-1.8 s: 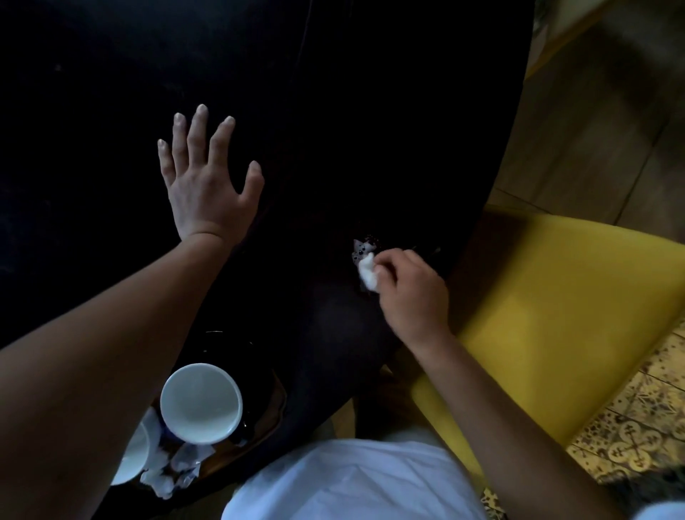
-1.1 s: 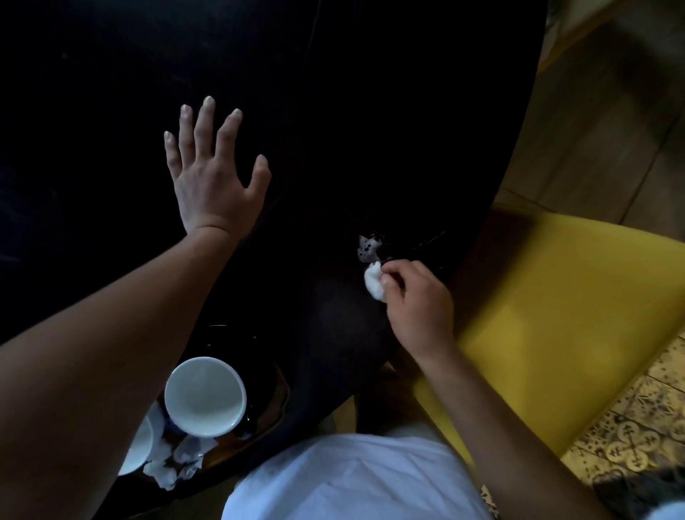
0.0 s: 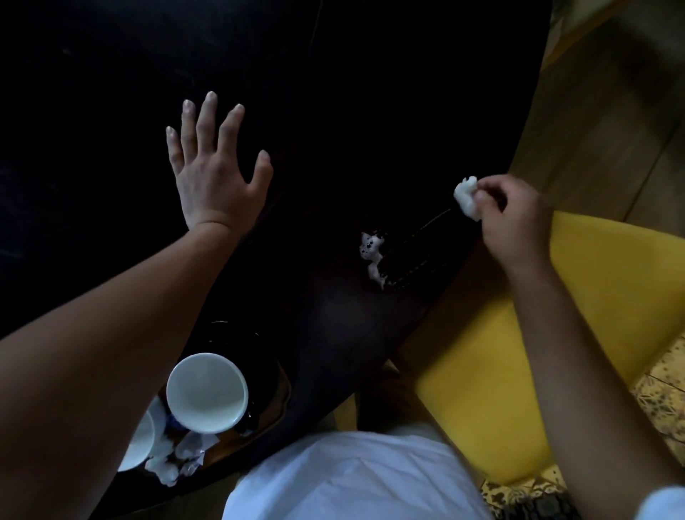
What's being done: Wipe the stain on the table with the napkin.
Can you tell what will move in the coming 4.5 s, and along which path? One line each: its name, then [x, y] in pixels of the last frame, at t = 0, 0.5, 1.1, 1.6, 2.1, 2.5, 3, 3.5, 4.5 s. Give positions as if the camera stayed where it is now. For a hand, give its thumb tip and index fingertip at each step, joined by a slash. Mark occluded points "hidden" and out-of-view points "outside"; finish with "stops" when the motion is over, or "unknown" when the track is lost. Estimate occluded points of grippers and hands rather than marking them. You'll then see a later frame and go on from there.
crumpled white napkin: [467, 198] [369, 280] [393, 290] [458, 205] [379, 288] [458, 212] [437, 197] [365, 238] [363, 274]
right hand: [482, 194]/[478, 188] [376, 268]/[373, 266] [403, 288]/[405, 283] [466, 198]/[461, 191] [388, 277]/[383, 274] [468, 203]/[469, 191] [448, 187]/[443, 179] [371, 224]/[366, 220] [371, 266]/[368, 262]

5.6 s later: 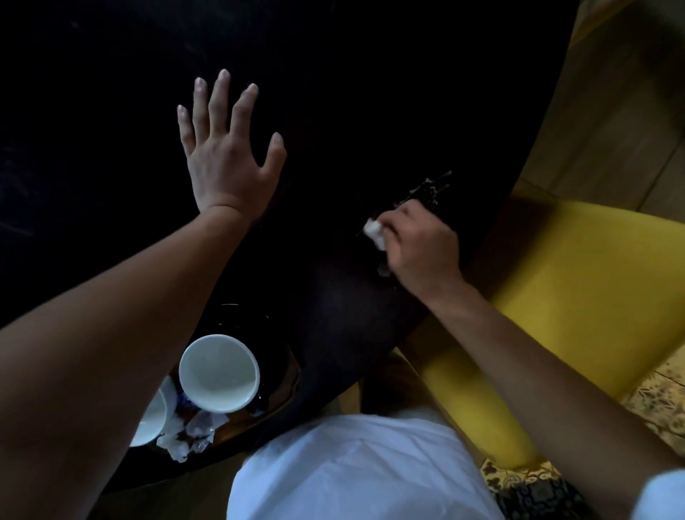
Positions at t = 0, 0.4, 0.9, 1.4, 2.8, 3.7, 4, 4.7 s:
crumpled white napkin: [375, 234] [358, 226] [436, 206] [437, 226] [449, 177] [404, 225] [389, 267] [439, 170]
right hand: [386, 228]/[384, 225] [369, 217]/[365, 214] [448, 201]/[433, 198] [441, 214]/[432, 221] [448, 188]/[461, 167] [416, 237]/[416, 218] [402, 275]/[399, 261] [453, 181]/[455, 165]

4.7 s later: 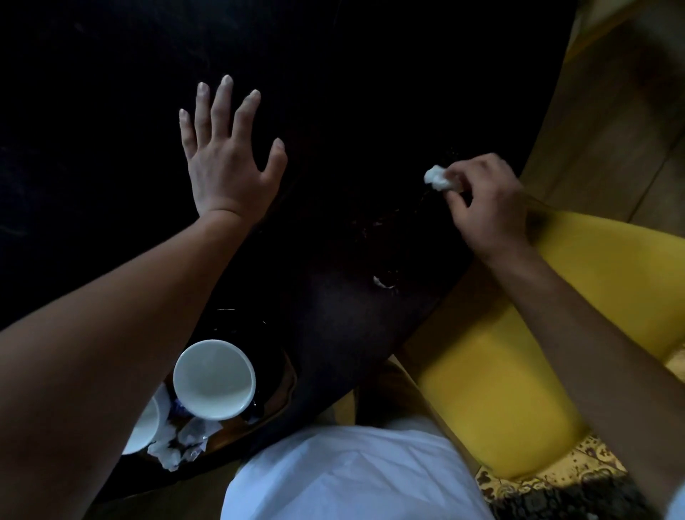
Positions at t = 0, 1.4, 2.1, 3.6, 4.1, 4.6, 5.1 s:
crumpled white napkin: [438, 178] [399, 230] [420, 238] [400, 270] [409, 188] [348, 298] [360, 186]
left hand: [274, 139]/[248, 94] [274, 138]/[249, 93] [274, 138]/[249, 93] [275, 139]/[249, 92] [267, 149]/[243, 102] [257, 162]/[234, 116] [257, 163]/[234, 116]
right hand: [451, 190]/[454, 174] [414, 238]/[416, 227] [435, 248]/[437, 237] [405, 283]/[411, 274] [419, 198]/[425, 190] [361, 310]/[360, 297] [371, 193]/[372, 179]

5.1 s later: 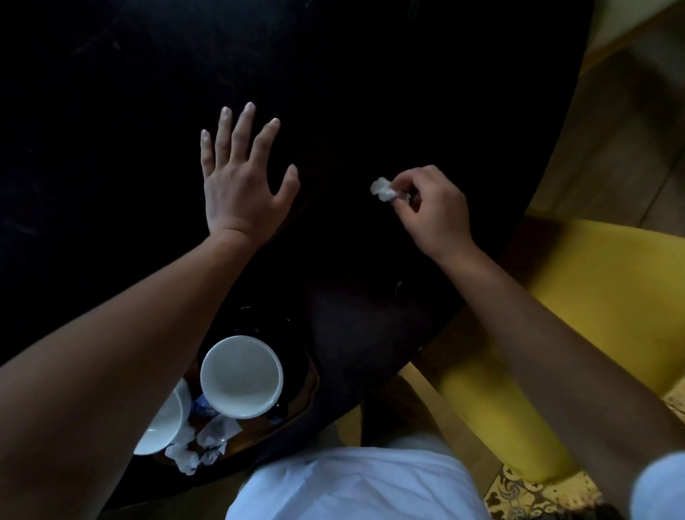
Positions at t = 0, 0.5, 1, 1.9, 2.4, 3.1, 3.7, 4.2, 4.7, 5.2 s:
crumpled white napkin: [385, 190] [382, 277] [389, 238] [418, 264] [362, 293] [365, 332] [335, 332] [432, 273] [502, 223] [370, 345]
left hand: [289, 164]/[269, 121] [290, 164]/[269, 119] [289, 164]/[267, 121] [287, 166]/[266, 122] [281, 175]/[262, 128] [280, 177]/[261, 129] [280, 177]/[260, 129] [280, 176]/[261, 129] [280, 176]/[260, 128] [285, 171]/[264, 124]
right hand: [396, 196]/[398, 183] [399, 288]/[394, 273] [406, 249]/[401, 230] [426, 282]/[430, 270] [367, 310]/[370, 300] [376, 345]/[374, 332] [340, 349]/[343, 337] [439, 293]/[442, 285] [505, 239]/[512, 231] [378, 362]/[379, 351]

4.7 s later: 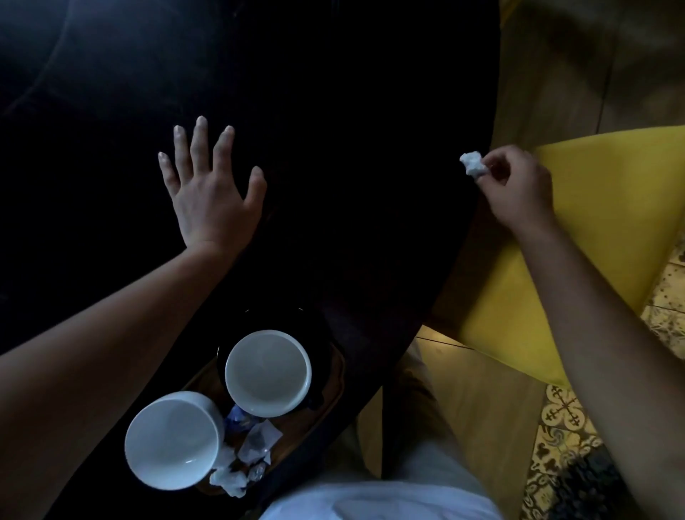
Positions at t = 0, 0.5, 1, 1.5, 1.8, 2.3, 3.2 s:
crumpled white napkin: [473, 164] [385, 314] [410, 310] [309, 383] [286, 450] [273, 445] [276, 435]
left hand: [254, 168]/[222, 128] [258, 162]/[225, 124] [246, 175]/[220, 133] [68, 480]/[46, 461] [110, 496]/[56, 500] [130, 485]/[84, 481] [107, 513]/[76, 501]
right hand: [480, 175]/[484, 166] [397, 325]/[395, 314] [416, 330]/[424, 318] [318, 416]/[328, 408] [292, 482]/[300, 477] [274, 468]/[281, 475] [366, 421]/[367, 383]

